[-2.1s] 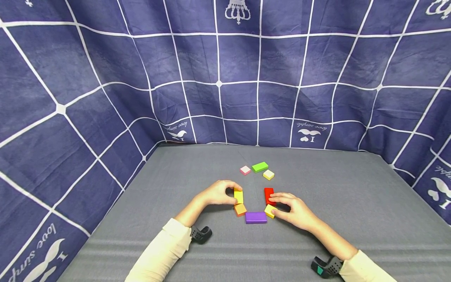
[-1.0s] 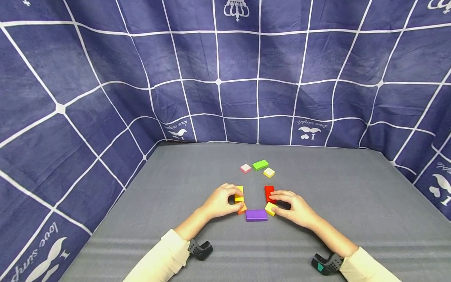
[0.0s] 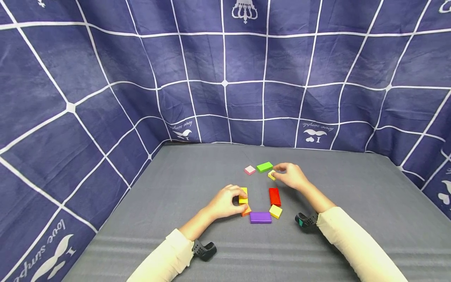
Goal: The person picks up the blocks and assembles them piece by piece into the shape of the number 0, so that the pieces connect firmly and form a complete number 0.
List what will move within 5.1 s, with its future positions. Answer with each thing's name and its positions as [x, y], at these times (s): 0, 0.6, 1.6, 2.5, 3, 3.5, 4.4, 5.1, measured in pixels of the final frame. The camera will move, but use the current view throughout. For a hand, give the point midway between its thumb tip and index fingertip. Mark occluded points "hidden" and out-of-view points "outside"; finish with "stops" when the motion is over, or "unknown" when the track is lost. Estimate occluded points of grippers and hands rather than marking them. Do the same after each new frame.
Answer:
small pale yellow square block: [272, 175] [273, 175] [269, 182] stops
left hand: [244, 205] [245, 206] [245, 206] [245, 206] [245, 206] [245, 206] [244, 179] [247, 170]
right hand: [273, 173] [272, 175] [269, 183] [268, 184] [272, 189] stops

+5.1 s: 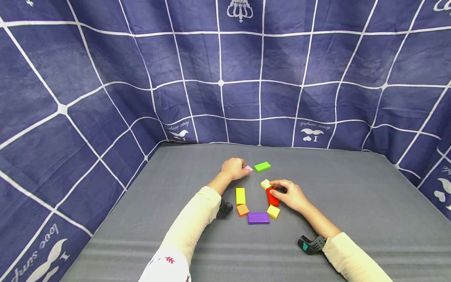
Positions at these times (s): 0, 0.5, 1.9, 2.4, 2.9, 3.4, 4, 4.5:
small pink square block: [248, 169] [249, 168] [247, 181] stops
left hand: [245, 171] [246, 172] [243, 187] [241, 187] [241, 181] [241, 188] stops
right hand: [270, 190] [270, 189] [269, 190] [269, 190] [269, 190] [269, 190] [271, 186] [269, 167]

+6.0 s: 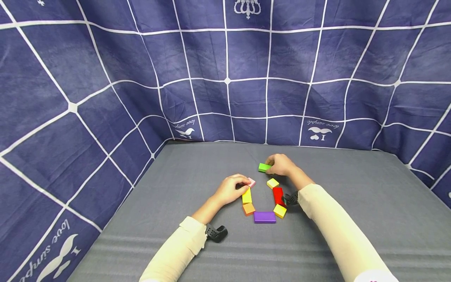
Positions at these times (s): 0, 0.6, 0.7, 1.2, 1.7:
green rectangular block: [266, 168] [262, 173] [261, 174] [260, 176] [260, 178]
right hand: [266, 170] [262, 176] [261, 176] [259, 179] [259, 180]

